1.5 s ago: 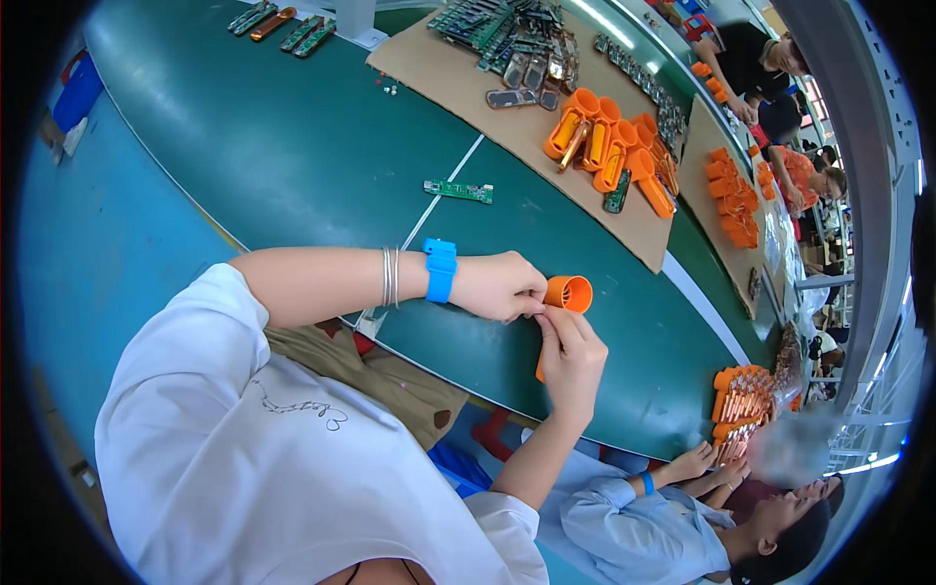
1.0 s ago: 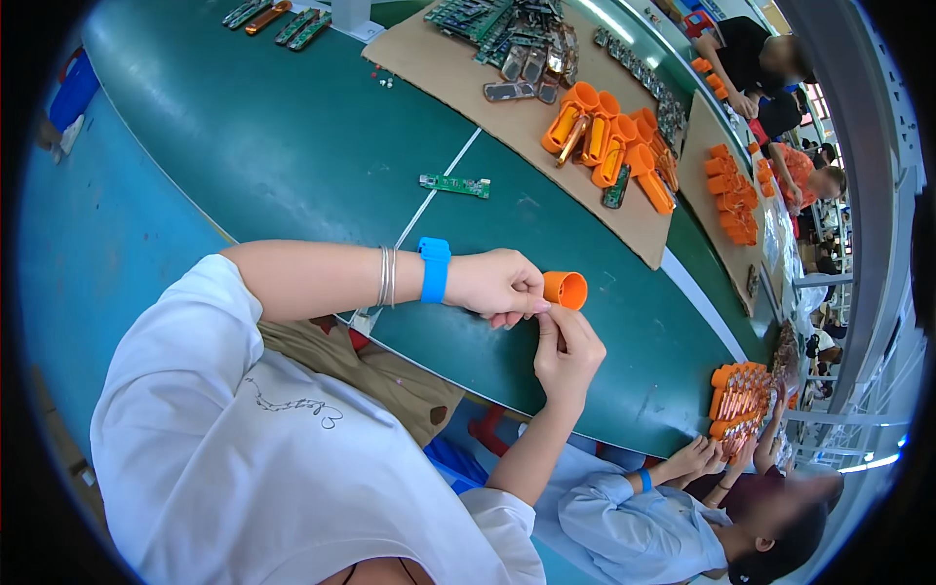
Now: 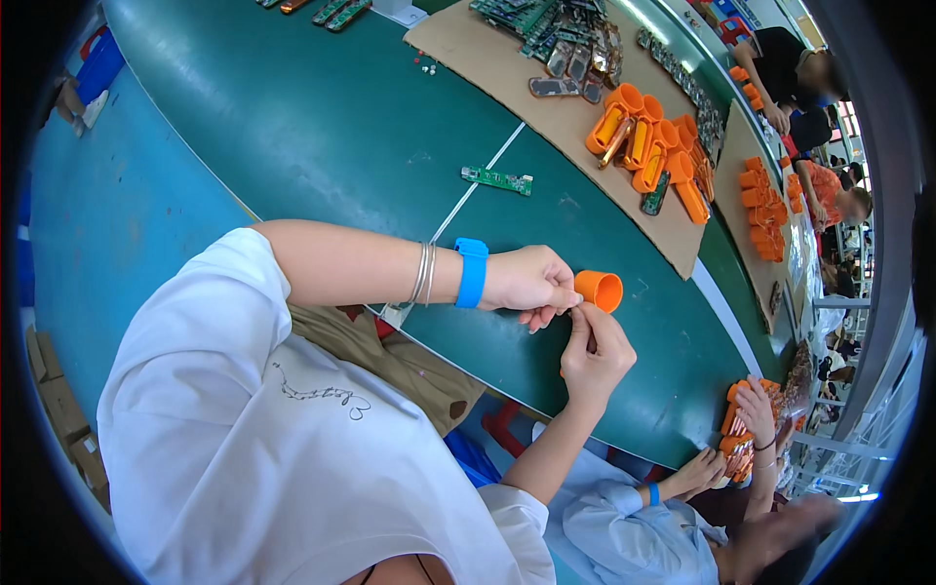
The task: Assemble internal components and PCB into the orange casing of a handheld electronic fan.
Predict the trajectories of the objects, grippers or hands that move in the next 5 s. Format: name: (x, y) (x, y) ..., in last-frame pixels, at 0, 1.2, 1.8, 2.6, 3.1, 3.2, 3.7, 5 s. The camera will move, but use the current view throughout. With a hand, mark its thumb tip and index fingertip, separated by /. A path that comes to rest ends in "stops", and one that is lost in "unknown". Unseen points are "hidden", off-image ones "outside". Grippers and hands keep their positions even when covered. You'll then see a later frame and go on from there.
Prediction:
orange fan casing: (592, 297) (590, 302) (586, 298) (596, 305) (667, 326) (675, 326) (669, 342) (669, 342)
narrow green circuit board: (497, 180) (497, 180) (497, 180) (497, 180) (497, 180) (497, 180) (497, 180) (449, 74)
left hand: (579, 301)/(558, 314) (558, 309)/(545, 316) (559, 312)/(537, 303) (544, 273)/(535, 269) (570, 255)/(558, 266) (575, 255)/(564, 263) (540, 121)/(531, 139) (411, 37)/(417, 34)
right hand: (581, 307)/(583, 305) (571, 314)/(572, 309) (564, 321)/(563, 307) (584, 320)/(588, 315) (657, 329)/(660, 325) (661, 333)/(664, 327) (544, 260)/(551, 248) (481, 78)/(476, 69)

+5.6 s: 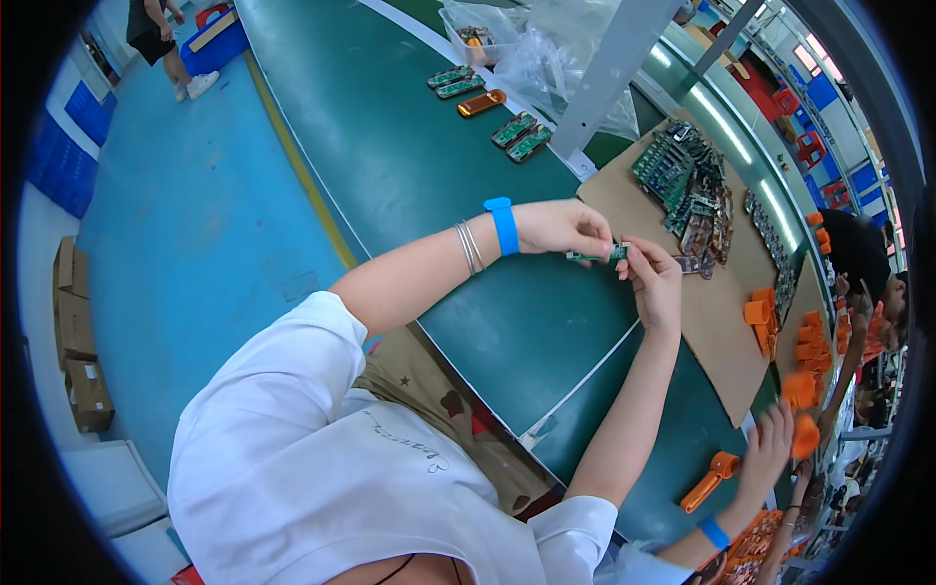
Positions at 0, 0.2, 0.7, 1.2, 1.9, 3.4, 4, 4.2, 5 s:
narrow green circuit board: (598, 254) (613, 249) (593, 332) (616, 328) (607, 344) (615, 373) (609, 379) stops
left hand: (610, 249)/(608, 254) (617, 266)/(615, 275) (614, 326)/(623, 335) (621, 347)/(649, 320) (623, 339)/(649, 340) (620, 373)/(654, 355) stops
right hand: (632, 248)/(623, 237) (643, 263)/(649, 249) (619, 343)/(626, 337) (672, 382)/(677, 366) (660, 385)/(667, 373) (639, 371)/(642, 362) stops

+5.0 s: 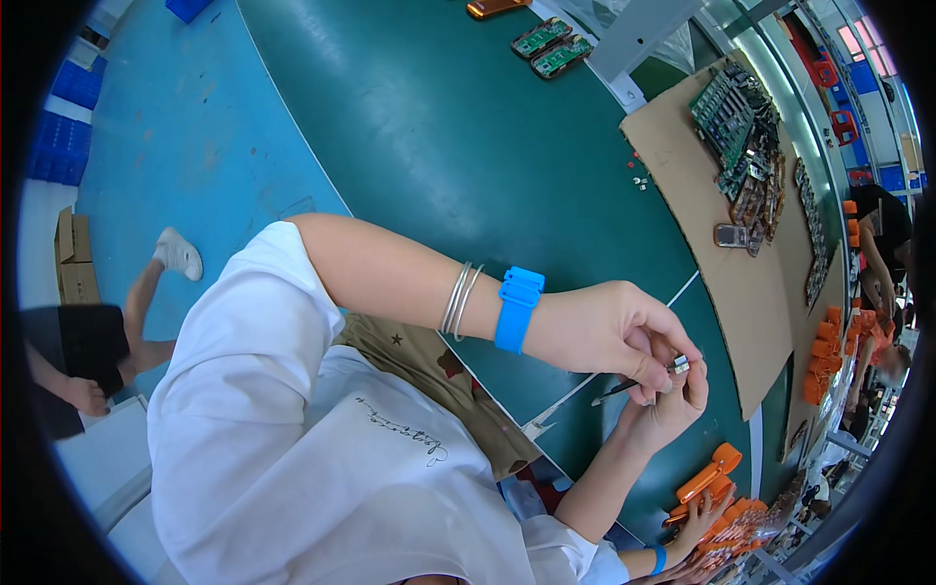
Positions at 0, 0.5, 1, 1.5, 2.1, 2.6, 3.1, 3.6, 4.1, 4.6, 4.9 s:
narrow green circuit board: (639, 380) (639, 380) (639, 383) (636, 378) (624, 361) (638, 344) (642, 356) (648, 368) stops
left hand: (656, 384)/(695, 362) (657, 382)/(695, 362) (657, 384)/(696, 363) (655, 381)/(695, 357) (642, 357)/(680, 346) (629, 358)/(667, 337) (627, 363)/(680, 346) (618, 368)/(687, 353) (610, 374)/(671, 360) stops
right hand: (675, 365)/(680, 356) (673, 364)/(680, 356) (670, 369)/(682, 356) (667, 363)/(682, 360) (656, 365)/(672, 356) (643, 360)/(646, 343) (645, 367)/(651, 354) (647, 376)/(653, 361) stops

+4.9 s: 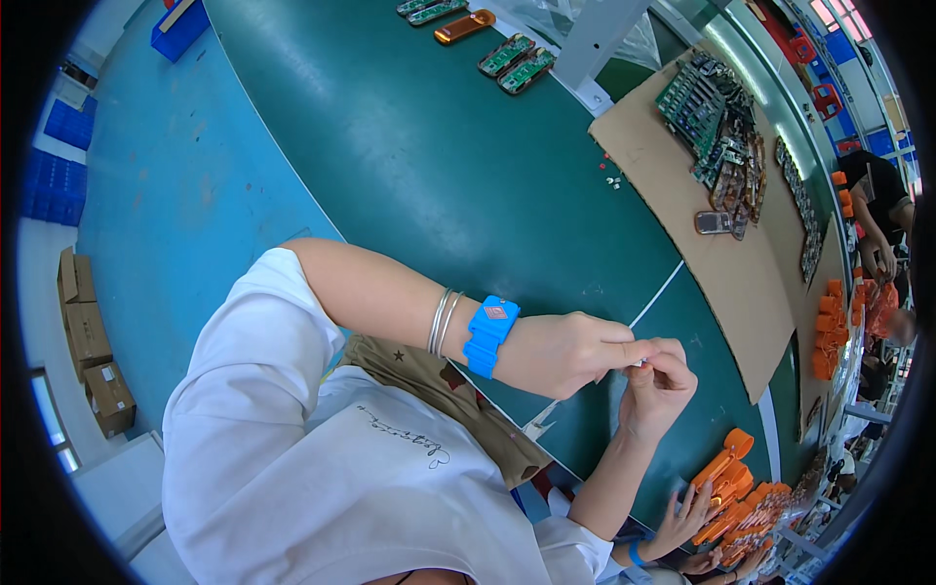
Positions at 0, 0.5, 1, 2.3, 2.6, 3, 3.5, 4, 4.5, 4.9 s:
narrow green circuit board: (639, 363) (639, 357) (585, 136) (565, 86) (563, 84) (562, 83) (561, 87) (567, 85) (567, 98) (584, 117)
left hand: (601, 365)/(656, 350) (601, 356)/(655, 344) (602, 136)/(608, 102) (566, 96)/(568, 68) (564, 98)/(562, 69) (561, 97)/(559, 68) (561, 96)/(559, 69) (565, 99)/(562, 72) (558, 102)/(564, 83) (575, 118)/(585, 94)

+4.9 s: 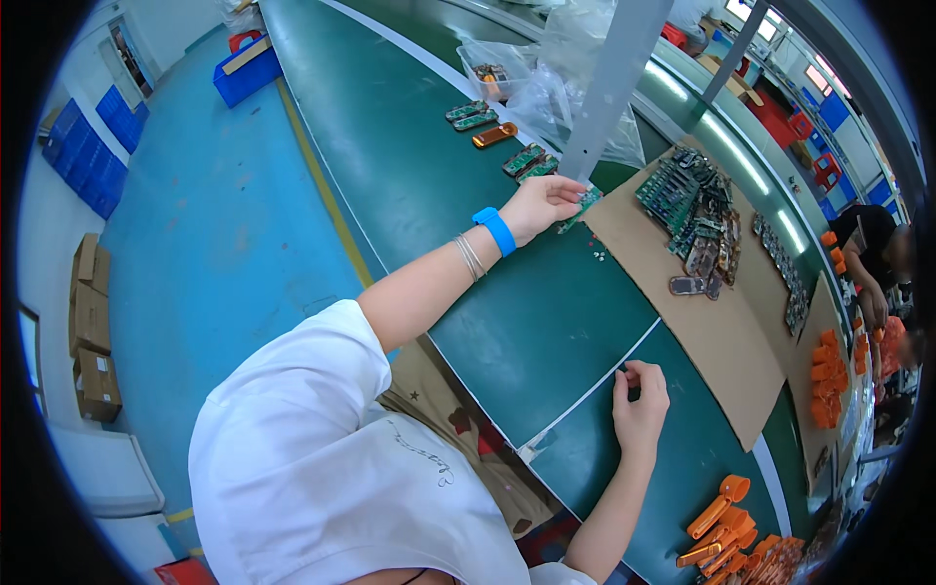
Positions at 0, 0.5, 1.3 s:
narrow green circuit board: (579, 209) (580, 209) (672, 162)
left hand: (572, 209)/(581, 191) (578, 212)/(584, 188) (671, 180)/(670, 168)

